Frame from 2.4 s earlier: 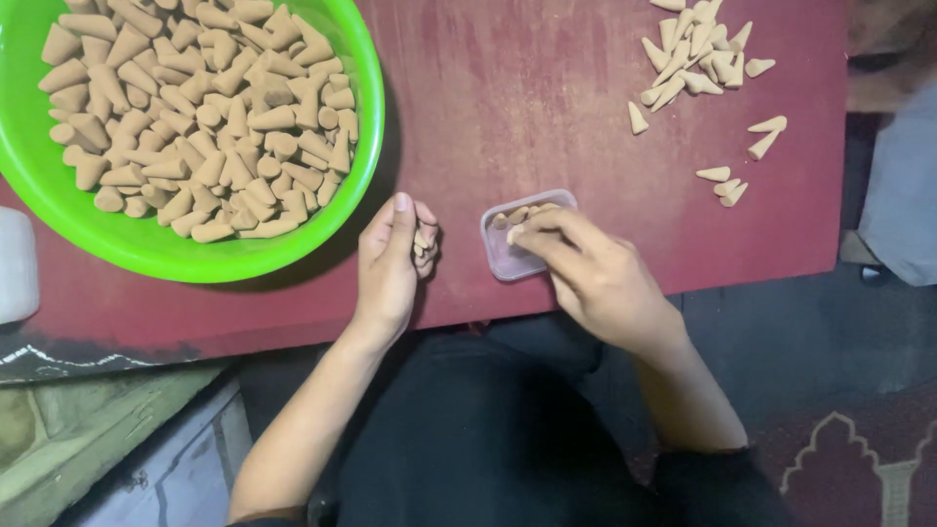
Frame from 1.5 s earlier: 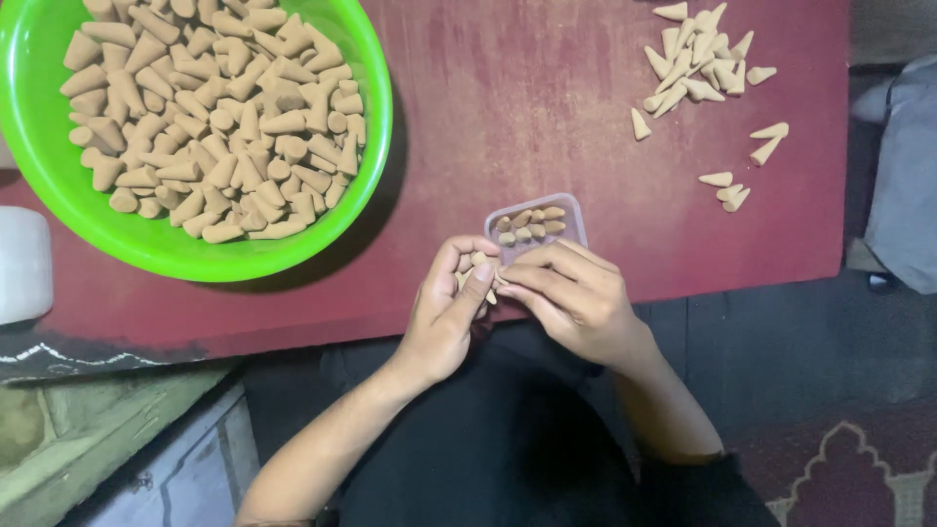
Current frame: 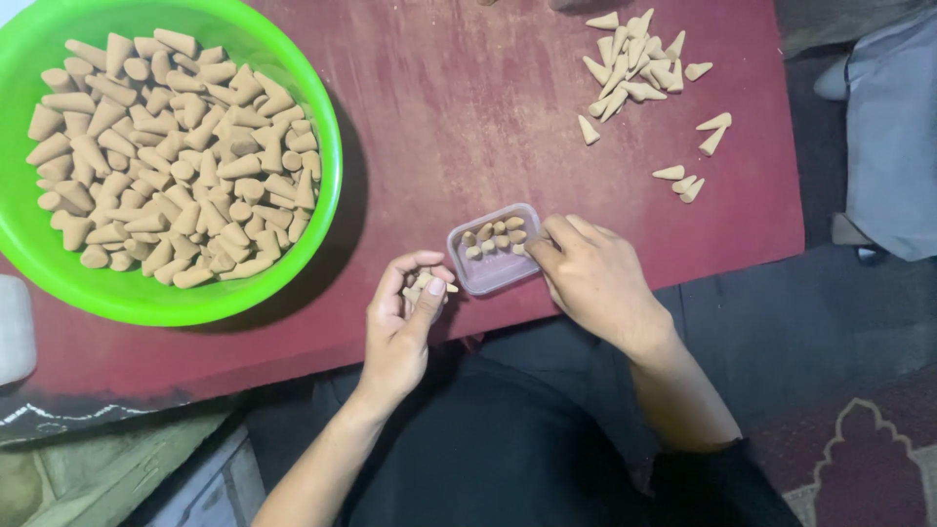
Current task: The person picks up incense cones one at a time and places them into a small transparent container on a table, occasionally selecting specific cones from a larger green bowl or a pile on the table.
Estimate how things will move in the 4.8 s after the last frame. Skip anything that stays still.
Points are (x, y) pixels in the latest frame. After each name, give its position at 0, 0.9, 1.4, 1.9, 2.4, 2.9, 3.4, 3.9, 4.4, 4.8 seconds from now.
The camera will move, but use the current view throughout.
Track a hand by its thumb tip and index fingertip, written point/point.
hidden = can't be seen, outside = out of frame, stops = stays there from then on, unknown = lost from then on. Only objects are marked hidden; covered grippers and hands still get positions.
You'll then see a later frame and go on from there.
handful of beige incense cones: (420, 290) (464, 281) (427, 287) hidden hidden hidden hidden hidden hidden hidden
beige incense cone: hidden (552, 267) (536, 259) (492, 268) hidden hidden hidden hidden hidden hidden
left hand: (438, 280)/(439, 255) (479, 283)/(481, 258) (462, 286)/(423, 247) (472, 285)/(453, 260) (417, 286)/(417, 275) (394, 283)/(393, 275) (398, 283)/(399, 270) (426, 280)/(425, 267) stops
right hand: (544, 257)/(545, 259) (569, 268)/(562, 272) (554, 262)/(540, 265) (529, 278)/(508, 273) (490, 267)/(493, 277) (485, 269)/(488, 279) (496, 264)/(506, 279) (495, 271)/(502, 288) (498, 275)/(505, 284) (497, 271)/(502, 277)

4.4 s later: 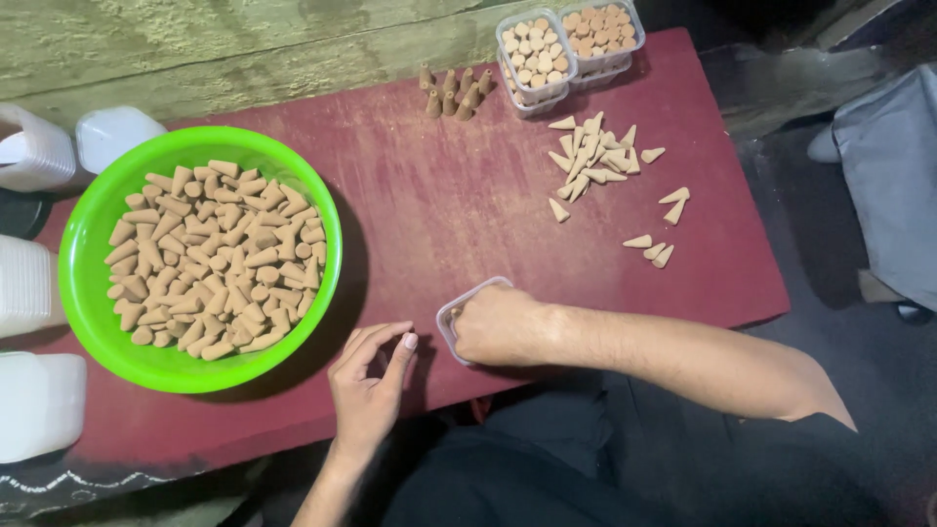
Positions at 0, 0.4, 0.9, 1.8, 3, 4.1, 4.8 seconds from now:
beige incense cone: hidden hidden hidden hidden hidden (523, 324) (500, 316)
beige incense cone: hidden hidden hidden hidden hidden (476, 338) (449, 336)
left hand: (412, 339)/(410, 328) (410, 340)/(408, 327) (407, 340)/(405, 329) (405, 340)/(403, 329) (409, 338)/(407, 325) (474, 348)/(476, 342) (444, 336)/(444, 334)
right hand: (482, 334)/(490, 342) (480, 331)/(486, 337) (489, 329)/(495, 339) (486, 333)/(496, 341) (490, 337)/(499, 342) (525, 327)/(524, 317) (511, 322)/(502, 324)

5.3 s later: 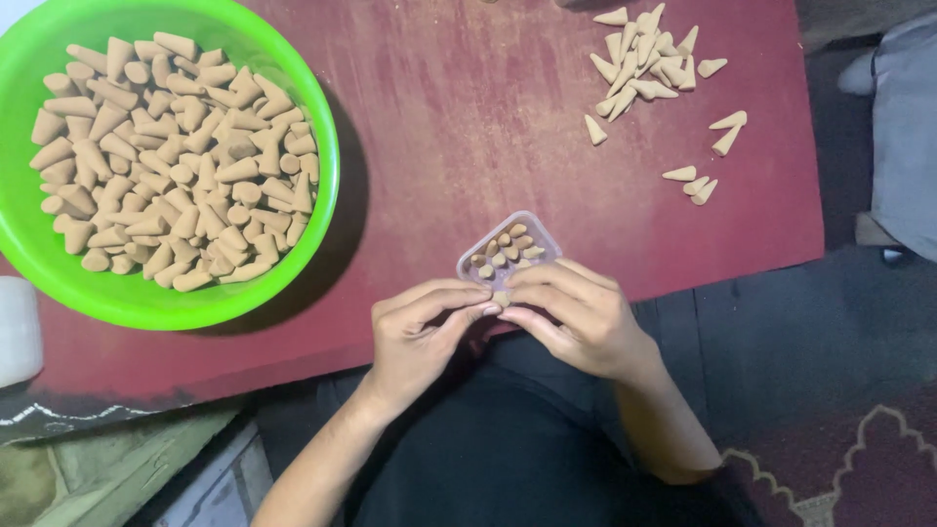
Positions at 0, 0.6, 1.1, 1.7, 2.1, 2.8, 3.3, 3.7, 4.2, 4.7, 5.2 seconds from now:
beige incense cone: (501, 299) (514, 278) stops
beige incense cone: hidden hidden hidden hidden hidden hidden hidden hidden (591, 207) (586, 197) (554, 253)
beige incense cone: hidden hidden hidden hidden hidden hidden hidden hidden (616, 216) (613, 206) (606, 168)
left hand: (491, 300)/(490, 299) (418, 260)/(420, 246) (411, 258)/(410, 244) (415, 265)/(415, 249) (419, 265)/(418, 251) (418, 262)/(421, 249) (421, 236)/(456, 204) (408, 217)/(451, 198) (337, 238)/(374, 247) (352, 253)/(372, 252) (351, 254)/(374, 253)
right hand: (501, 309)/(498, 299) (530, 282)/(522, 282) (513, 286)/(523, 288) (594, 150)/(646, 84) (593, 123)/(609, 81) (587, 152)/(597, 122) (432, 260)/(426, 245) (412, 264)/(407, 245) (579, 204)/(583, 192) (578, 197)/(580, 186) (561, 257)/(560, 255)

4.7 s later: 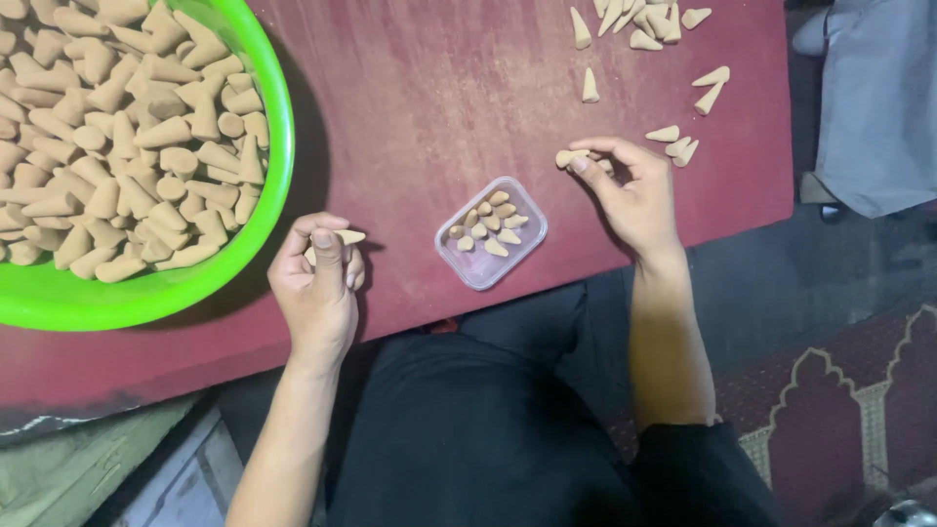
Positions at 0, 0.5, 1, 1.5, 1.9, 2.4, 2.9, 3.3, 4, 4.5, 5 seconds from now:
beige incense cone: (571, 157) (544, 218) (483, 259) stops
beige incense cone: (348, 236) (351, 239) (360, 244) (433, 296) (451, 306) (575, 257) (540, 208) (506, 191) stops
beige incense cone: (602, 165) (598, 125) stops
left hand: (320, 224)/(342, 223) (319, 226)/(345, 224) (328, 229)/(353, 228) (415, 276)/(415, 263) (465, 308)/(451, 292) (347, 247)/(358, 243) (347, 244)/(355, 238) (353, 247)/(358, 239) (359, 249)/(364, 241) (419, 279)/(443, 283) (452, 290)/(472, 279)
right hand: (567, 157)/(569, 144) (555, 223)/(555, 221) (495, 255)/(487, 269) (452, 303)/(447, 291) (473, 316)/(470, 321) (585, 256)/(599, 246) (543, 203)/(531, 188) (507, 196)/(502, 194) (498, 195)/(497, 195) (468, 339)/(470, 341) (513, 310)/(523, 307)

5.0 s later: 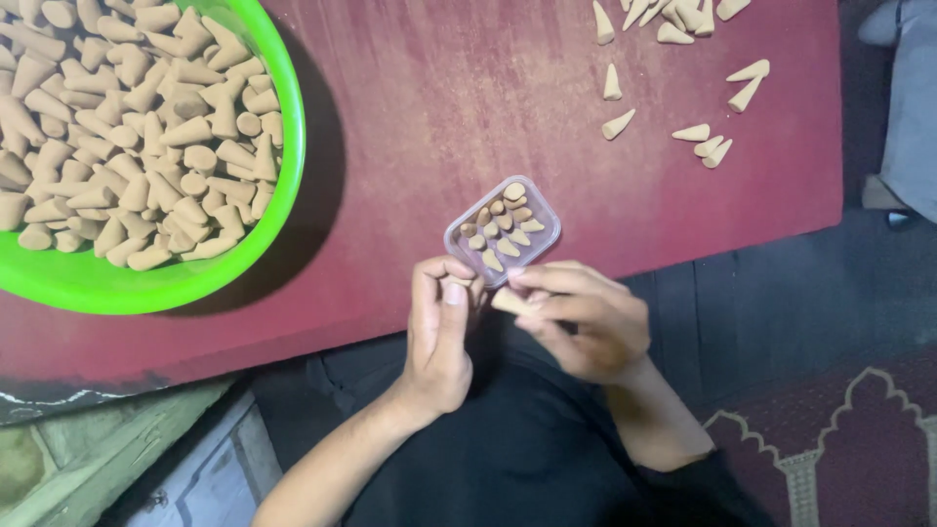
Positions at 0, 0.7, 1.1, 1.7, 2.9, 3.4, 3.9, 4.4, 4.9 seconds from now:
beige incense cone: (511, 303) (547, 214) (546, 218) (535, 219) stops
beige incense cone: (457, 283) (381, 253) (383, 254) (384, 253) (542, 206) (534, 201) (532, 209) stops
beige incense cone: (618, 124) (618, 124) (618, 124) (618, 124) (618, 124) (618, 124) (618, 124) (614, 131) (512, 213)
left hand: (452, 290)/(475, 280) (389, 252)/(374, 240) (391, 255)/(376, 241) (395, 255)/(381, 240) (481, 252)/(478, 237) (430, 252)/(424, 239) (421, 252)/(415, 239) stops
right hand: (512, 312)/(522, 310) (570, 228)/(546, 215) (568, 226)/(543, 219) (544, 236)/(531, 224) (552, 209)/(545, 206) (526, 208)/(521, 206) (536, 219)/(527, 202) (624, 138)/(606, 132) (518, 222)/(515, 220)

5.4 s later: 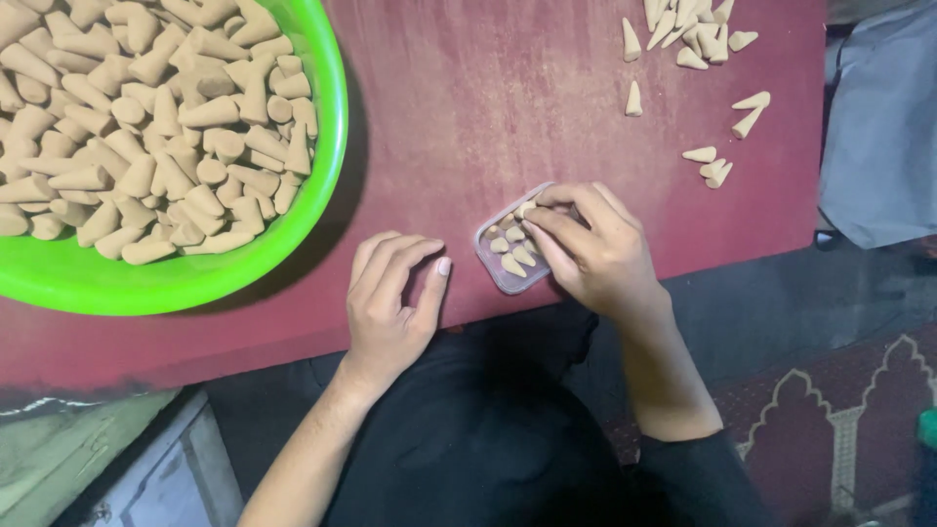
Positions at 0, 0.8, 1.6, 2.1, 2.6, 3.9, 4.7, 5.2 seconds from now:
beige incense cone: (634, 100) (634, 100) (572, 230) (507, 227) stops
beige incense cone: (631, 40) (631, 40) (631, 40) (631, 40) (631, 40) (501, 255) (485, 247) (497, 247)
left hand: (447, 258)/(442, 247) (456, 260)/(452, 247) (462, 257)/(458, 248) (449, 264)/(445, 253) (449, 264)/(448, 254) (456, 264)/(452, 253) (458, 270)/(454, 257) (468, 267)/(465, 254)
right hand: (531, 218)/(526, 218) (621, 180)/(618, 163) (581, 246)/(578, 243) (518, 240)/(513, 241) (507, 237)/(499, 235) (516, 272)/(508, 267) (497, 262)/(485, 259) (704, 170)/(718, 148)

